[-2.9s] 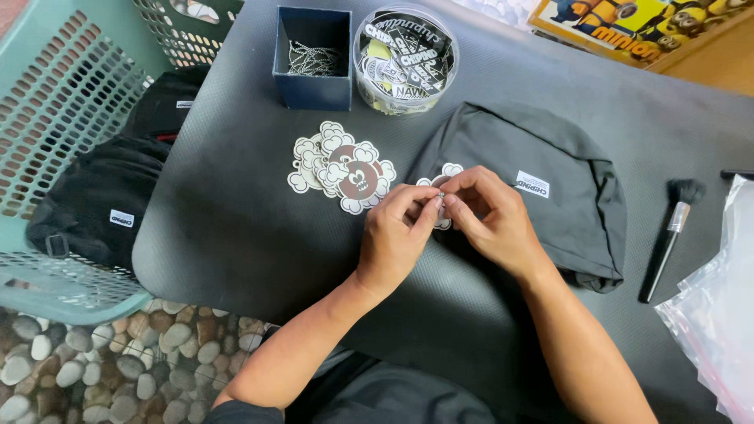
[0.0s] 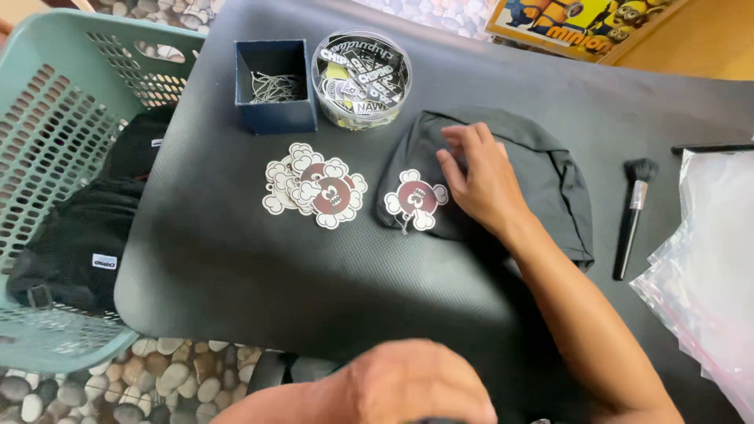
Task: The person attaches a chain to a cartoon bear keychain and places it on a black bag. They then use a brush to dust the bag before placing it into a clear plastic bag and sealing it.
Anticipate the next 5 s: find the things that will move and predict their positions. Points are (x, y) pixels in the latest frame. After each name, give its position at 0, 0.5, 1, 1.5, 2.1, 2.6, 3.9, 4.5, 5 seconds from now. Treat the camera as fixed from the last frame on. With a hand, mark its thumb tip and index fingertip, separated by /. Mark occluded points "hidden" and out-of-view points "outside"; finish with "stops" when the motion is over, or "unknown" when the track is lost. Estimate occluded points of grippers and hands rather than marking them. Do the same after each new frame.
brown and white cartoon keychain tag: (416, 198) (417, 197) (423, 179) (416, 179) stops
small metal ball chain: (404, 221) (404, 221) (404, 221) (414, 205) stops
black zippered fabric bag: (507, 183) (507, 183) (507, 183) (507, 183) (507, 183) (507, 183) (486, 184) stops
black dusting brush: (634, 212) (634, 212) (634, 212) (634, 212) (634, 212) (645, 198) (553, 199) (513, 163) (576, 178)
left hand: outside/(488, 420) (393, 221)/(385, 194) (403, 215)/(395, 197) (410, 212)/(406, 209) (406, 224)/(405, 197) (412, 238)/(398, 195) (461, 111)/(459, 118) (471, 100)/(464, 107) (470, 105)/(462, 114)
right hand: (442, 156)/(444, 135) (424, 233)/(430, 183) (431, 216)/(428, 161) (431, 215)/(430, 175) (437, 238)/(437, 199) (615, 215)/(634, 193) (543, 244)/(549, 218) (501, 198)/(508, 170) (570, 205)/(571, 191)

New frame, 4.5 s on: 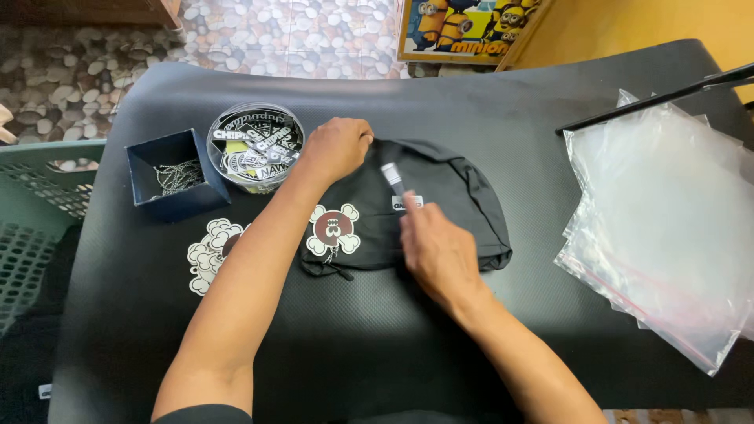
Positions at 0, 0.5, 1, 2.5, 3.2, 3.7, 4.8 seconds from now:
black zippered fabric bag: (406, 207) (404, 208) (407, 209) (404, 207) (407, 209) (411, 201) (406, 238)
black dusting brush: (399, 191) (460, 188) (524, 217) (526, 175) (588, 285) (552, 233) (440, 209)
left hand: (366, 139)/(363, 145) (366, 143)/(362, 152) (370, 157)/(369, 151) (346, 274)/(328, 236) (316, 278)/(331, 235) (317, 272)/(331, 226) (349, 263)/(321, 249)
right hand: (406, 222)/(405, 195) (468, 210)/(465, 198) (512, 217)/(507, 208) (523, 181)/(523, 171) (515, 280)/(499, 228) (507, 225)/(506, 204) (457, 194)/(446, 205)

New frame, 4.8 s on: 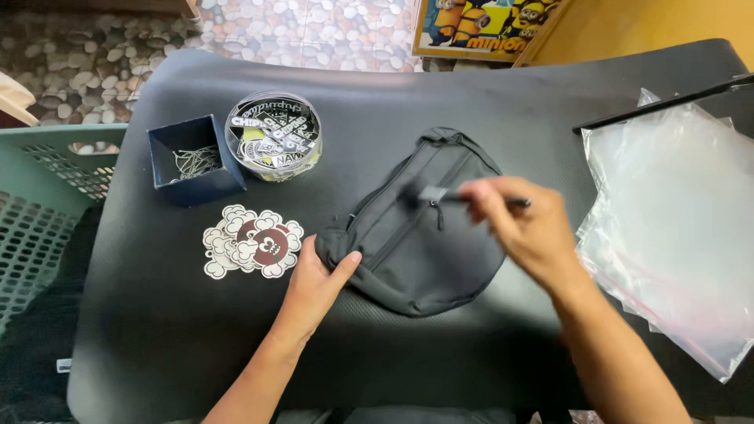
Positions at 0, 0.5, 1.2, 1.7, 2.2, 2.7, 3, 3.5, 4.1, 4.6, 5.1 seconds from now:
brown and white cartoon keychain tag: hidden hidden hidden hidden hidden hidden hidden hidden (377, 216) (396, 219) (383, 243)
black zippered fabric bag: (418, 230) (426, 223) (426, 225) (424, 225) (419, 225) (421, 226) (422, 225) (426, 225) (435, 233) (463, 189) (437, 207)
black dusting brush: (459, 197) (419, 267) (493, 248) (489, 226) (491, 164) (503, 167) (484, 226) (571, 167) (571, 160) (571, 160) (562, 169)
left hand: (362, 251)/(334, 237) (354, 254)/(330, 238) (350, 253)/(332, 237) (354, 252)/(335, 234) (347, 254)/(330, 237) (350, 253)/(338, 240) (350, 254)/(338, 242) (354, 251)/(344, 240) (367, 273)/(364, 232) (354, 227)/(380, 224) (377, 296)/(361, 247)
right hand: (475, 186)/(463, 197) (436, 272)/(422, 270) (510, 253)/(490, 260) (498, 230)/(487, 228) (484, 181)/(476, 168) (505, 179)/(495, 175) (496, 232)/(479, 231) (543, 202)/(552, 183) (494, 181)/(484, 158) (542, 182)/(549, 168) (563, 199)/(575, 182)

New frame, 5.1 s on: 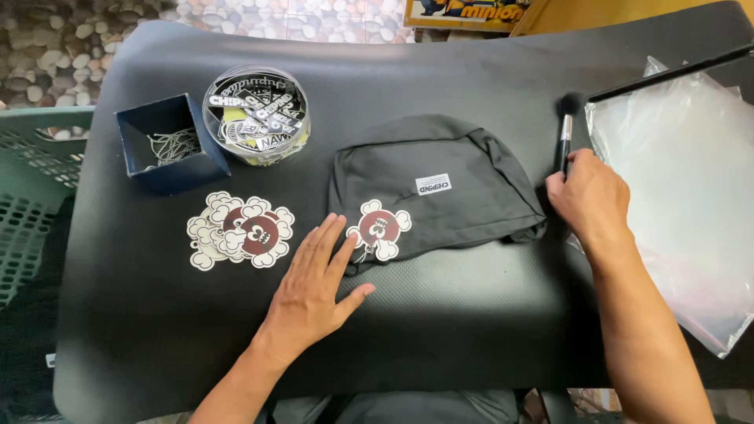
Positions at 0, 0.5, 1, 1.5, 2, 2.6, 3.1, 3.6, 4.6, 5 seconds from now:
black dusting brush: (564, 147) (405, 207) (445, 164) (440, 175) (487, 144) (524, 203) (404, 207) (561, 141) (570, 161) (568, 157)
left hand: (373, 286)/(355, 236) (373, 284)/(354, 237) (373, 283)/(355, 238) (372, 283)/(355, 237) (371, 282)/(355, 236) (367, 281)/(353, 238) (365, 277)/(353, 236) (366, 278)/(353, 237) (362, 280)/(338, 233) (346, 264)/(326, 228)
right hand: (563, 179)/(576, 161) (427, 243)/(419, 213) (451, 181)/(446, 166) (457, 186)/(447, 172) (486, 148)/(487, 141) (554, 184)/(543, 197) (409, 219)/(399, 205) (558, 165)/(556, 147) (542, 185)/(553, 171) (519, 209)/(522, 172)

